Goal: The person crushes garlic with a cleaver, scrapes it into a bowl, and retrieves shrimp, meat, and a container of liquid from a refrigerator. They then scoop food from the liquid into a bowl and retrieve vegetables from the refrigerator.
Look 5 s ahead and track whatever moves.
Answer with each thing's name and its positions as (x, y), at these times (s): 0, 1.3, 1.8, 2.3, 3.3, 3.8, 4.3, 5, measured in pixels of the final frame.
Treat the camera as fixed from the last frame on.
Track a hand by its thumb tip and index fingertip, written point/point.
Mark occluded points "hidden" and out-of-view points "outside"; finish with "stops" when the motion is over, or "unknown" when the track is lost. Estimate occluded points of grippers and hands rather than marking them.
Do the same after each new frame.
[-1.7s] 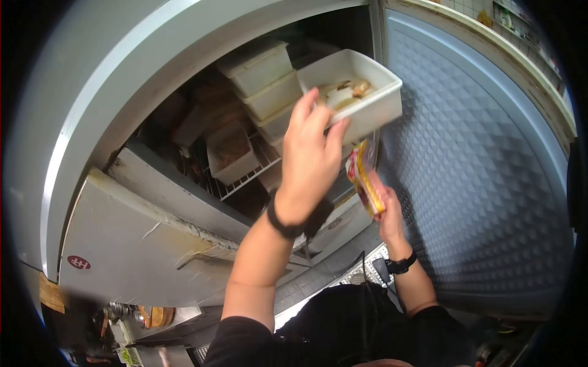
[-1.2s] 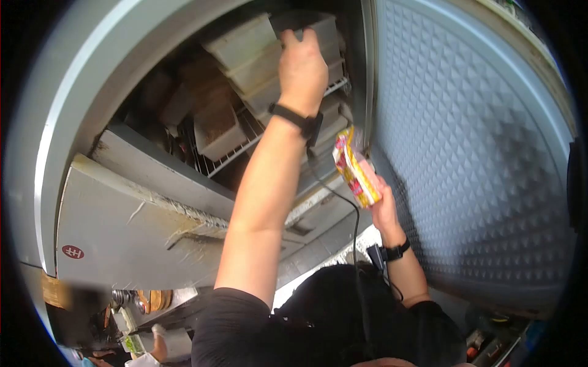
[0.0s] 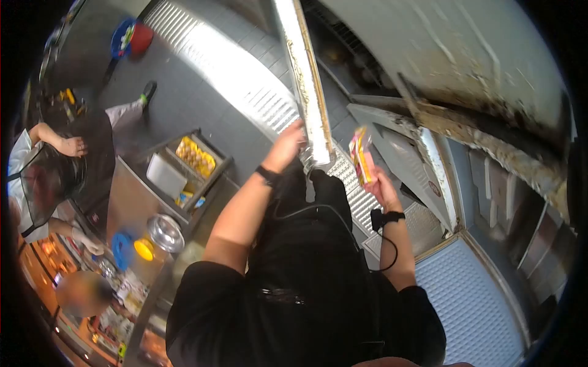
lower steel refrigerator door: (303, 78) (398, 106) stops
large white lidded container: (502, 209) (502, 209) (502, 209) (502, 209) (501, 207) (501, 214) (498, 242) (472, 274)
left hand: (306, 132)/(309, 123) (373, 148)/(364, 121) (500, 199)/(500, 170) (513, 159)/(509, 150) (510, 164)/(507, 155) (512, 168)/(507, 160) (514, 177)/(513, 159) (552, 220)/(557, 217)
right hand: (376, 171)/(368, 165) (453, 219)/(451, 215) (504, 223)/(501, 212) (505, 208)/(502, 203) (507, 228)/(502, 221) (505, 235)/(503, 224) (489, 269)/(488, 255) (445, 311)/(450, 294)

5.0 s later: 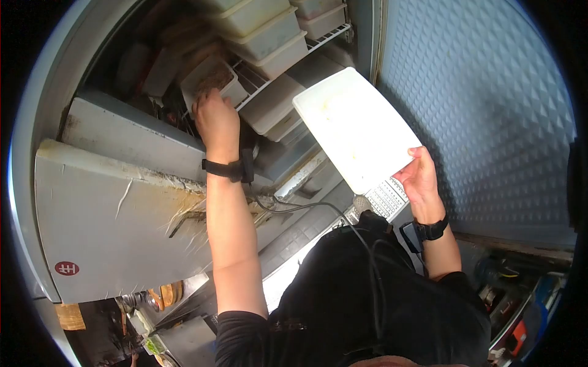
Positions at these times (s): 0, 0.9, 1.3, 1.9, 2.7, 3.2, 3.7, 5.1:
large white lidded container: (356, 128) (260, 126) (225, 97) (223, 86) (226, 88) (225, 101) stops
open white tub of minced meat: (211, 83) (178, 55) (194, 69) (192, 64) (193, 72) stops
left hand: (226, 99)/(218, 97) (167, 77)/(153, 74) (196, 82)/(183, 76) (213, 90)/(191, 70) (234, 88)/(219, 89) (249, 107)/(233, 94) (284, 134)/(271, 114) (283, 136)/(269, 114)
right hand: (412, 147)/(397, 139) (319, 118)/(307, 115) (239, 80)/(240, 90) (250, 92)/(267, 88) (256, 90)/(260, 79) (338, 79)/(340, 78) (339, 72)/(341, 74) (331, 54)/(334, 53)

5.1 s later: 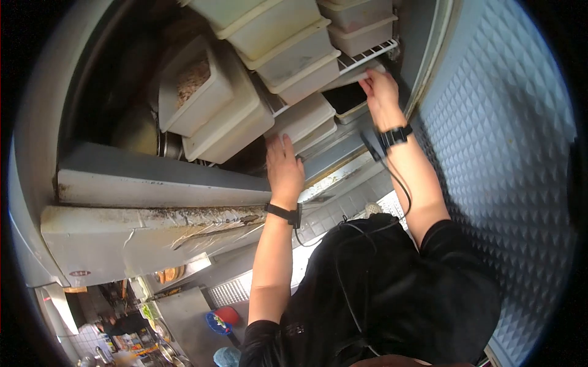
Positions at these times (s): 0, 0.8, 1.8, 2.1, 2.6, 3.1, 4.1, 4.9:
translucent white container lid: (354, 75) (378, 75) stops
round steel bowl: hidden hidden outside outside (257, 260) (388, 172) (417, 188) (488, 266)
left hand: (299, 160)/(286, 136) (296, 174)/(284, 155) (279, 336)/(277, 344) (320, 360)/(324, 361) (275, 268)/(271, 269) (390, 204)/(387, 204) (361, 112)/(363, 117) (355, 121)/(353, 116)
right hand: (368, 71)/(372, 69) (322, 119)/(330, 129) (331, 138)/(341, 136) (346, 146)/(355, 145) (401, 168)/(404, 165) (405, 171)/(400, 178) (432, 201)/(429, 203) (485, 274)/(483, 271)

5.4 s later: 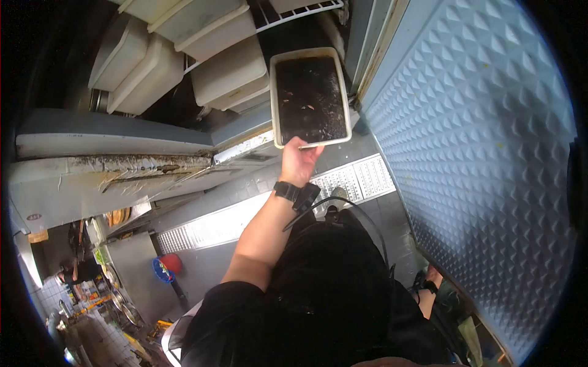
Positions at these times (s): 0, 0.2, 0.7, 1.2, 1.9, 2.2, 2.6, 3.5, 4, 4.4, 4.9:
white tub of dark liquid: (310, 98) (307, 120) (252, 201) (179, 271) (139, 299) (137, 306) (134, 310) (102, 262) (98, 234) (92, 227) (88, 228)
round steel bowl: hidden hidden hidden (338, 251) (153, 237) (121, 257) (111, 265) (92, 228) (92, 215) (98, 219) (100, 225)
left hand: (304, 141)/(307, 140) (295, 165)/(298, 166) (247, 235)/(250, 230) (196, 290)/(197, 282) (161, 311)/(160, 309) (157, 315)/(156, 315) (150, 318)/(149, 318) (115, 274)/(115, 273) (109, 247)/(109, 247) (101, 236)/(102, 234) (96, 231)/(96, 228)
right hand: (445, 261)/(444, 259) (446, 258)/(444, 256) (424, 262)/(422, 257) (343, 255)/(339, 253) (164, 232)/(164, 228) (127, 247)/(128, 245) (118, 259)/(118, 256) (97, 228)/(98, 225) (96, 218)/(96, 214) (101, 227)/(101, 222) (102, 234)/(103, 230)

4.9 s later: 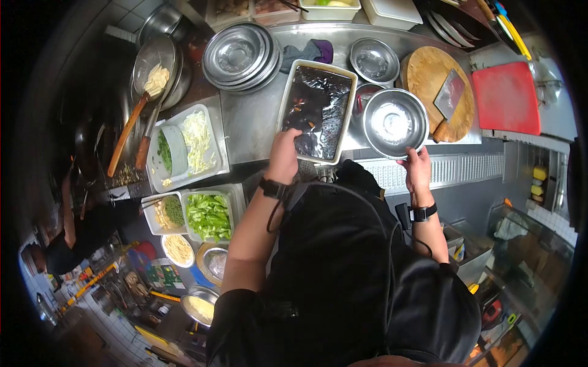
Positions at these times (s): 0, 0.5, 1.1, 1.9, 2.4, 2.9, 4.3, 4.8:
round steel bowl: (395, 123) (400, 113) (397, 109) (371, 91) (348, 93) (362, 91) (370, 87) (368, 78)
brown shredded food: hidden (315, 113) (312, 114) (308, 115) (338, 82) (361, 94) (369, 89) (367, 80)
left hand: (298, 133)/(298, 127) (316, 119)/(307, 100) (315, 138)/(308, 112) (307, 121)/(307, 106) (346, 97)/(337, 77) (315, 123)/(307, 106) (343, 96)/(333, 82) (314, 134)/(306, 119)
right hand: (409, 148)/(409, 140) (416, 135)/(414, 128) (414, 130)/(412, 123) (391, 108)/(389, 99) (369, 107)/(368, 95) (384, 108)/(380, 98) (393, 103)/(386, 95) (389, 95)/(382, 87)

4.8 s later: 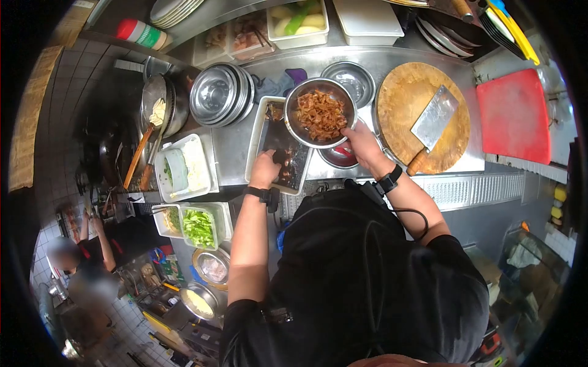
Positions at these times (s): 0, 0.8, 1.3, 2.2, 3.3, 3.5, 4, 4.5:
round steel bowl: (321, 113) (333, 108) (330, 112) (333, 102) (371, 19) stops
brown shredded food: (320, 115) (333, 108) (330, 114) (332, 104) (371, 22) stops
left hand: (279, 165)/(274, 151) (279, 176)/(282, 165) (273, 151)/(275, 147) (284, 173)/(283, 161) (281, 166)/(277, 145) (272, 155)/(270, 154) (278, 138)/(269, 116) (251, 40)/(246, 40)
right hand: (343, 130)/(338, 120) (353, 125)/(349, 118) (351, 129)/(348, 119) (352, 117)/(348, 110) (381, 29)/(377, 30) (381, 29)/(378, 31) (374, 93)/(384, 74) (378, 118)/(379, 103)

